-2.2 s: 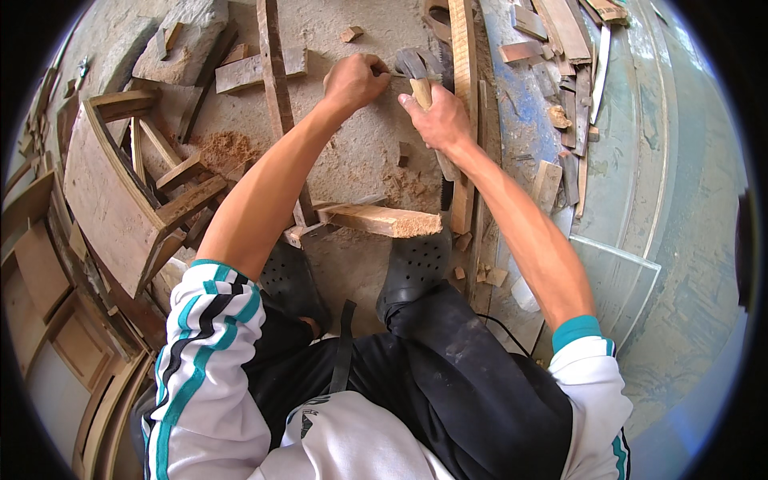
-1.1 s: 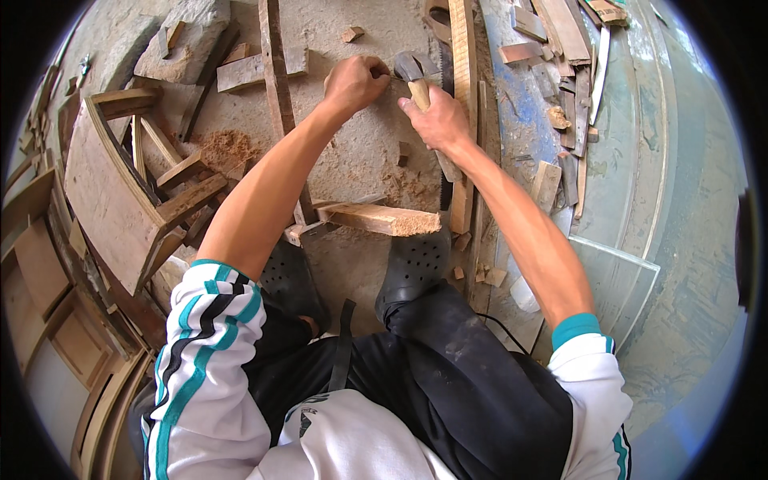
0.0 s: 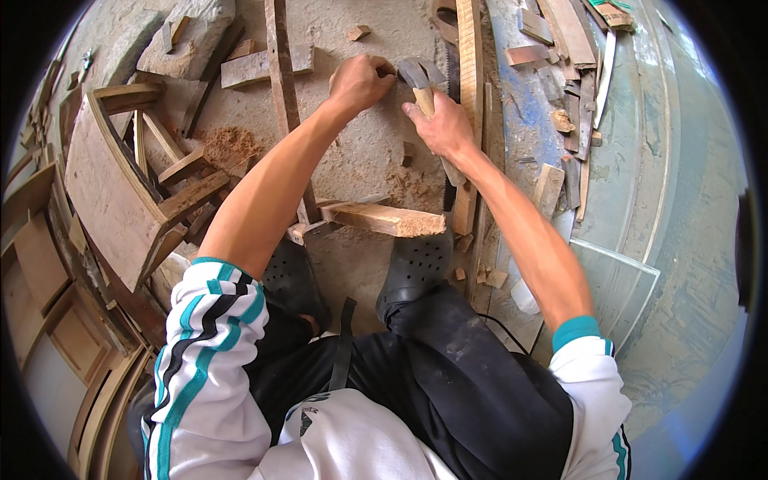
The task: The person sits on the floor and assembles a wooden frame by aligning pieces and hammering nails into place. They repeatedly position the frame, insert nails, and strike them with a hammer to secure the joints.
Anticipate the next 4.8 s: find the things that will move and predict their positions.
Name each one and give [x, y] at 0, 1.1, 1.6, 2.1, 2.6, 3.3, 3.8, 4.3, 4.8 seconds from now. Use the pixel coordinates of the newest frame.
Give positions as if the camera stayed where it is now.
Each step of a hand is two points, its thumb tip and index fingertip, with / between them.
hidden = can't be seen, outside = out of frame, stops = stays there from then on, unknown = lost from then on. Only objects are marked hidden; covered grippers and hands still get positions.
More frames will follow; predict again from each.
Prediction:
claw hammer with wooden handle: [426, 103] [430, 101] [429, 101] [427, 100] [449, 98] [487, 71] [496, 72] [493, 70] [477, 65]
thin metal nail: [396, 73] [398, 76] [398, 75] [397, 74] [397, 71] [432, 68] [441, 72] [398, 54] [420, 65]
left hand: [394, 77]/[388, 70] [394, 77]/[389, 71] [394, 77]/[390, 71] [393, 77]/[389, 70] [392, 73]/[388, 69] [423, 70]/[414, 60] [441, 66]/[434, 81] [389, 44]/[395, 50] [407, 72]/[404, 62]
right hand: [404, 105]/[420, 99] [408, 101]/[425, 97] [405, 103]/[422, 104] [406, 101]/[423, 98] [425, 97]/[440, 104] [448, 67]/[461, 71] [454, 70]/[462, 76] [450, 66]/[463, 78] [440, 62]/[453, 67]

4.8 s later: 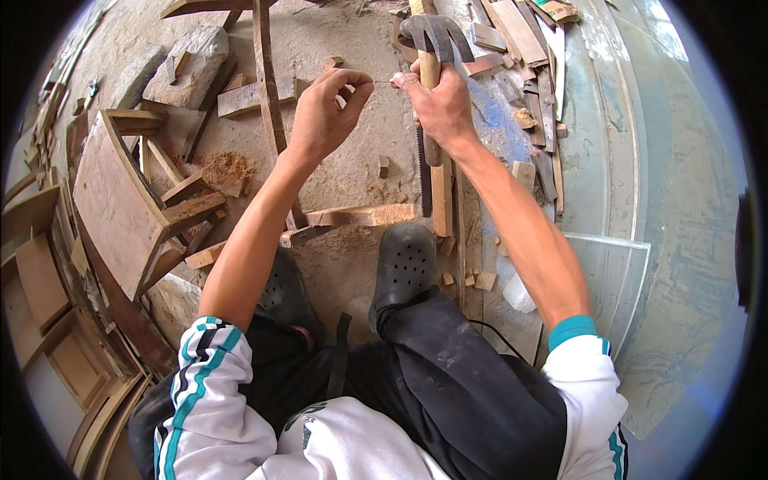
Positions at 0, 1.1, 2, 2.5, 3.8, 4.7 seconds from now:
claw hammer with wooden handle: [430, 74] [415, 101] [403, 114] [398, 115] [396, 112] [533, 175]
thin metal nail: [382, 82] [368, 99] [372, 98] [371, 97] [370, 97] hidden
left hand: [371, 89]/[368, 81] [364, 99]/[363, 98] [364, 98]/[357, 96] [364, 98]/[358, 96] [364, 96]/[357, 95] [486, 137]/[478, 135]
right hand: [397, 77]/[410, 80] [392, 99]/[403, 105] [381, 118]/[392, 120] [378, 119]/[390, 116] [379, 120]/[394, 112] [515, 162]/[518, 171]

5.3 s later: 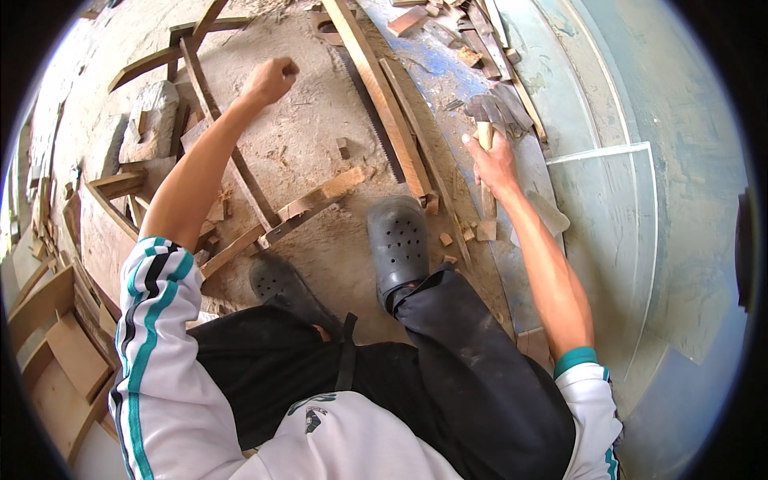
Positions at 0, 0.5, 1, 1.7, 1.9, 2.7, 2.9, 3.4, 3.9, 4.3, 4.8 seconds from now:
claw hammer with wooden handle: [485, 142] [444, 119] [452, 121] [446, 119] [459, 116] [498, 154] [484, 140] [415, 70] [426, 64] stops
thin metal nail: hidden [303, 103] [315, 87] [334, 69] [379, 78] [449, 102] hidden hidden hidden hidden hidden
left hand: [297, 76]/[297, 70] [292, 103]/[290, 102] [310, 89]/[304, 93] [328, 75]/[336, 90] [373, 84]/[367, 95] [437, 96]/[433, 96] [433, 75]/[426, 79] [305, 35]/[299, 45] [272, 19]/[269, 19] [267, 21]/[262, 25] [288, 50]/[293, 55]
right hand: [465, 136]/[472, 142] [423, 120]/[433, 125] [431, 121]/[440, 127] [425, 118]/[434, 123] [435, 113]/[443, 120] [479, 146]/[484, 154] [465, 133]/[471, 140] [398, 69]/[412, 77] [410, 66]/[426, 72] stops

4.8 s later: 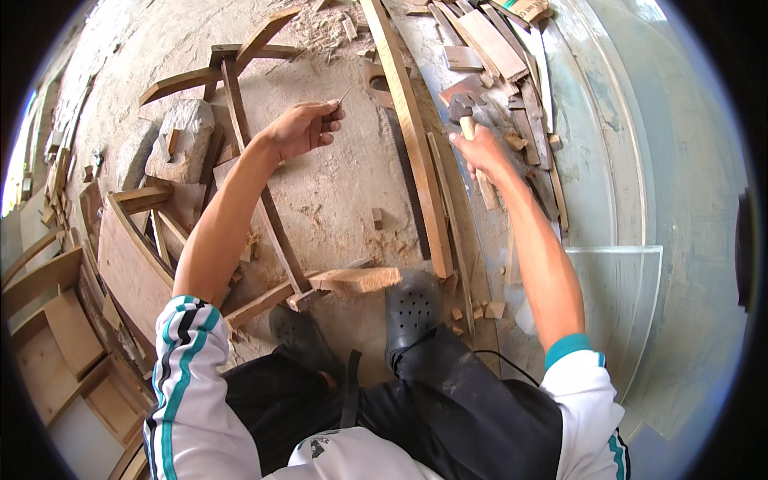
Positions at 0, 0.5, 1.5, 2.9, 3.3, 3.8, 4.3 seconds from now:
claw hammer with wooden handle: [470, 137] [461, 149] [397, 169] [388, 174] [388, 167] [389, 177] [386, 175]
thin metal nail: [343, 97] [359, 158] stops
left hand: [334, 102]/[339, 108] [351, 159]/[345, 156] [355, 164]/[350, 161] stops
right hand: [452, 136]/[464, 144] [442, 146]/[455, 154] [377, 175]/[396, 177] [369, 175]/[383, 165] [369, 172]/[384, 165] [368, 183]/[385, 171] [367, 179]/[383, 167]

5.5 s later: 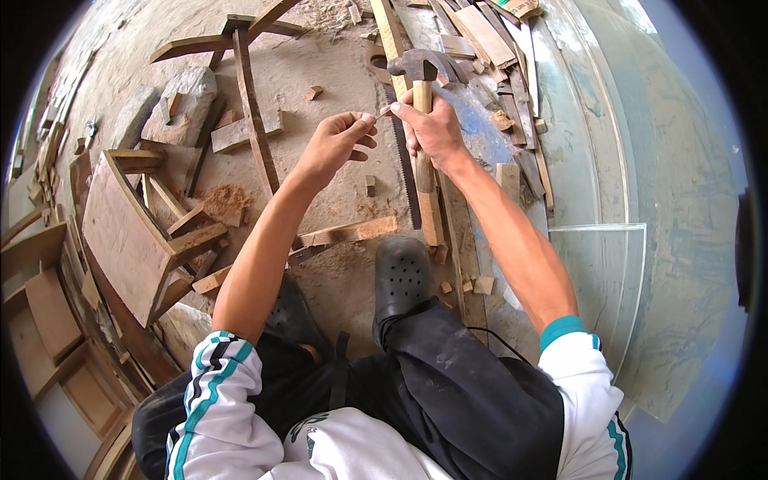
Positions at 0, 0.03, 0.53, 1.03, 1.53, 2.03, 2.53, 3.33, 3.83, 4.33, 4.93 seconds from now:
claw hammer with wooden handle: [422, 104] [423, 105] [508, 127] [548, 192] [512, 169] [394, 132] [351, 121] [353, 134] stops
wooden frame with curved legs: [258, 139] [258, 139] [258, 139] [258, 139] [258, 139] [258, 139] [258, 139] [260, 146] [261, 147] [263, 157] [263, 157]
thin metal nail: [380, 115] [381, 115] [447, 139] hidden hidden hidden hidden hidden hidden hidden hidden
left hand: [371, 117]/[376, 126] [371, 116]/[377, 126] [441, 137]/[440, 133] [481, 146]/[486, 145] [416, 101]/[403, 100] [290, 117]/[292, 107] [276, 211]/[252, 195] [299, 238]/[273, 213] [301, 237]/[268, 212] [280, 236]/[271, 217] [261, 241]/[261, 225]
right hand: [393, 105]/[403, 106] [395, 105]/[404, 106] [483, 118]/[490, 128] [530, 179]/[535, 186] [490, 164]/[499, 168] [392, 147]/[401, 131] [351, 133]/[360, 113] [482, 166]/[478, 161] [478, 170]/[475, 165] [482, 167]/[483, 162] [483, 156]/[493, 160]

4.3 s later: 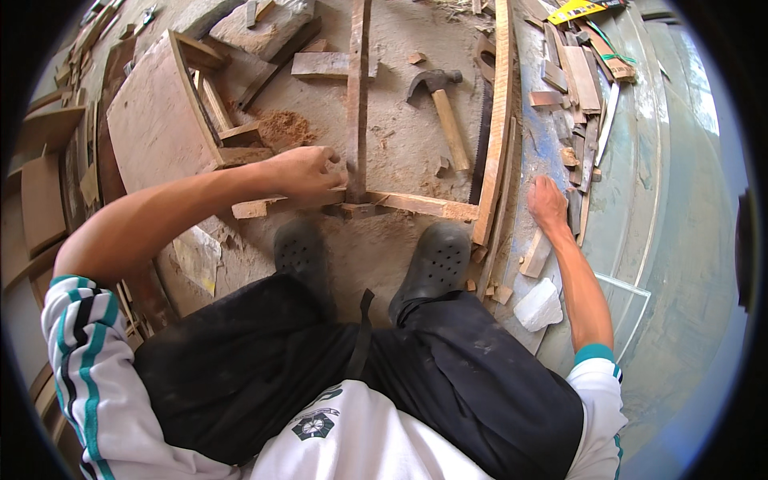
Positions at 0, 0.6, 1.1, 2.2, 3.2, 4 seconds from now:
small bunch of nails: [533, 179] [544, 182] [410, 180] [358, 182] [378, 190] [370, 186]
left hand: [345, 183]/[335, 160] [324, 181]/[325, 165] [341, 176]/[344, 164] [342, 187]/[350, 171] [325, 210]/[326, 196] [357, 189]/[362, 181]
right hand: [535, 188]/[537, 184] [545, 180]/[550, 187] [424, 177]/[413, 171] [375, 191]/[366, 178] [376, 190]/[382, 186] [380, 198]/[368, 184]

